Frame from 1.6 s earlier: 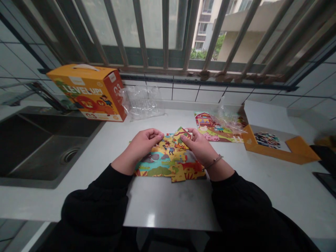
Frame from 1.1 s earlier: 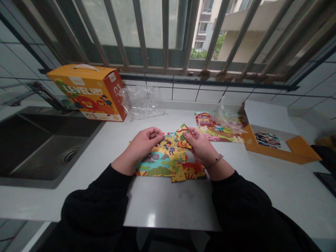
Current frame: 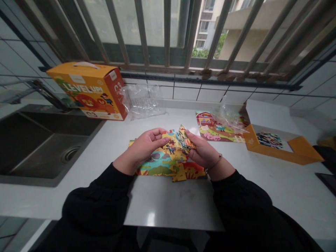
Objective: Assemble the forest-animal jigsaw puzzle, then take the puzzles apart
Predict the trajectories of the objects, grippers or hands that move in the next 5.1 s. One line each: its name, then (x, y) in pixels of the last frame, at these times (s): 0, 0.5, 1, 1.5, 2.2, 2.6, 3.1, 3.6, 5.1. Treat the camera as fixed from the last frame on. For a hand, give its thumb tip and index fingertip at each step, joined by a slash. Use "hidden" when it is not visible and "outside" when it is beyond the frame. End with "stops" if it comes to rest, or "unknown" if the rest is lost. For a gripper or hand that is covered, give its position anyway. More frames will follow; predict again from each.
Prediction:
stack of jigsaw pieces: (184, 138) (183, 138) (184, 137) (184, 137) (180, 137) (175, 143) (175, 142) (182, 140) (195, 131)
turquoise and green jigsaw section: (158, 163) (158, 163) (158, 163) (158, 163) (158, 163) (158, 163) (158, 163) (158, 166) (171, 140)
left hand: (173, 140)/(170, 137) (173, 140)/(169, 137) (171, 138)/(168, 138) (170, 138)/(166, 139) (167, 130)/(168, 136) (176, 155)/(174, 143) (174, 153)/(173, 140) (170, 162)/(169, 148) (165, 140)/(160, 138)
right hand: (185, 131)/(177, 134) (183, 131)/(179, 133) (184, 131)/(181, 131) (185, 131)/(185, 129) (178, 139)/(183, 129) (172, 150)/(176, 132) (173, 150)/(172, 138) (179, 144)/(180, 138) (198, 124)/(193, 122)

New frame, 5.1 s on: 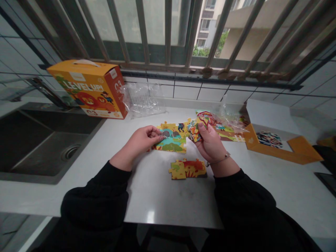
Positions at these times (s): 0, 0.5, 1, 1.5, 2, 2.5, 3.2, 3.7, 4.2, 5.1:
stack of jigsaw pieces: (195, 130) (196, 130) (185, 139) (173, 151) (171, 153) (172, 148) (176, 143) (175, 141) (178, 139) (189, 133)
turquoise and green jigsaw section: (171, 138) (173, 129) stops
yellow giraffe jigsaw section: (134, 143) (134, 143) (134, 143) (148, 141) (143, 144) (153, 140) (164, 140) hidden hidden hidden
left hand: (165, 139)/(160, 137) (158, 134)/(155, 134) (169, 156)/(164, 146) (157, 150)/(152, 140) (144, 151)/(136, 145) (155, 142)/(153, 138) (161, 139)/(164, 130) (171, 144)/(172, 129) (172, 141)/(171, 125) (173, 154)/(170, 146)
right hand: (198, 122)/(193, 121) (200, 121)/(195, 125) (181, 136)/(180, 134) (170, 161)/(170, 144) (169, 164)/(167, 144) (169, 160)/(169, 145) (171, 147)/(173, 132) (170, 150)/(173, 138) (170, 148)/(176, 139) (182, 138)/(187, 129)

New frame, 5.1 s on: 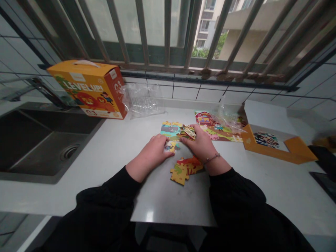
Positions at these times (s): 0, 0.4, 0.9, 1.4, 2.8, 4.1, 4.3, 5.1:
stack of jigsaw pieces: (187, 133) (183, 136) (176, 142) (173, 145) (168, 141) (170, 146) (170, 145) (167, 141)
red and orange jigsaw section: (193, 165) (193, 165) (193, 165) (193, 165) (191, 149) (187, 140) (186, 139) hidden
left hand: (172, 154)/(169, 146) (164, 149)/(159, 144) (166, 143)/(166, 141) (176, 156)/(173, 143) (172, 150)/(171, 139) (175, 156)/(174, 146) (175, 155)/(175, 145) (172, 150)/(170, 140)
right hand: (181, 139)/(186, 129) (176, 145)/(180, 133) (173, 155)/(176, 134) (171, 157)/(173, 142) (190, 152)/(194, 147) (183, 146)/(188, 135) (183, 143)/(183, 135) (181, 164)/(183, 151)

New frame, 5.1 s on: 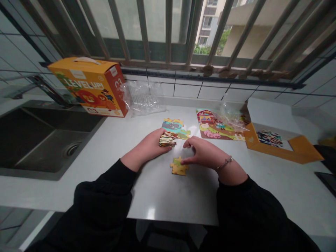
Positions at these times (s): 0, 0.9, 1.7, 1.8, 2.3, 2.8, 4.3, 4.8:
stack of jigsaw pieces: (167, 139) (169, 143) (169, 143) (169, 144) (168, 140) (167, 141) (171, 150) (173, 151)
turquoise and green jigsaw section: (173, 127) (173, 127) (173, 127) (173, 127) (173, 127) (174, 131) (180, 135) (183, 134)
yellow and green jigsaw piece: (179, 166) (182, 124) (173, 118) (173, 118) hidden hidden hidden hidden
left hand: (172, 148)/(171, 138) (173, 155)/(173, 144) (173, 153)/(172, 144) (173, 153)/(172, 144) (170, 155)/(168, 132) (172, 152)/(171, 137) (176, 162)/(175, 149) (176, 163)/(175, 150)
right hand: (182, 162)/(184, 149) (181, 124)/(183, 124) (177, 119)/(175, 116) (177, 120)/(176, 112) (172, 134)/(168, 132) (183, 141)/(187, 134) (178, 141)/(179, 130) (179, 140)/(183, 124)

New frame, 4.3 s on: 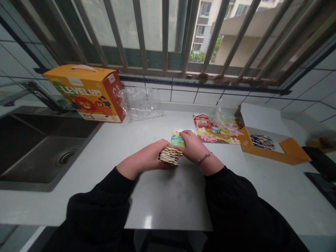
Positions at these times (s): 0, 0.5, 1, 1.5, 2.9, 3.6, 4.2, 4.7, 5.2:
stack of jigsaw pieces: (170, 155) (171, 156) (169, 153) (169, 154) (170, 150) (173, 144) (193, 130) (190, 131) (181, 157)
clear plastic bag: (142, 104) (142, 104) (142, 104) (142, 104) (142, 104) (145, 104) (152, 120) (158, 133) (163, 126)
turquoise and green jigsaw section: (178, 139) (181, 139) (189, 132) (182, 143) hidden hidden hidden hidden hidden
left hand: (175, 168)/(174, 154) (175, 168)/(174, 156) (174, 165)/(171, 153) (174, 167)/(171, 155) (174, 172)/(170, 131) (134, 120)/(135, 120) (134, 116)/(136, 124) (173, 162)/(171, 133) (157, 133)/(156, 137)
right hand: (176, 146)/(177, 135) (177, 145)/(181, 129) (193, 124)/(193, 126) (177, 146)/(182, 141) (165, 161)/(165, 141) (167, 153)/(171, 137) (187, 129)/(194, 124) (186, 133)/(188, 123) (186, 161)/(166, 142)

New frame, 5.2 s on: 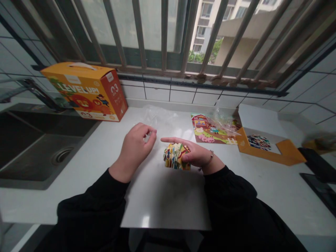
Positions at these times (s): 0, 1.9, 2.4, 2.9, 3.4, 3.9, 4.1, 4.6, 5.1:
stack of jigsaw pieces: (177, 156) (170, 135) (159, 131) (143, 124) (141, 118) (140, 118) (140, 118) hidden hidden
clear plastic bag: (160, 125) (175, 138) (164, 135) (145, 129) (142, 121) stops
clear plastic bag: (224, 121) (224, 121) (224, 121) (225, 120) (212, 119) (182, 142) (179, 145) (155, 121) (117, 98)
left hand: (154, 132)/(153, 136) (178, 155)/(188, 148) (167, 145)/(174, 143) (149, 134)/(150, 133) (149, 132)/(142, 124) (167, 141)/(167, 134) (174, 160)/(173, 139) (148, 126)/(147, 125) (119, 122)/(120, 109)
right hand: (182, 160)/(163, 141) (162, 149)/(160, 141) (167, 148)/(168, 127) (207, 126)/(206, 124) (204, 128)/(203, 125) (202, 127)/(201, 139) (201, 127)/(201, 138) (192, 139)/(200, 133) (194, 137)/(198, 133)

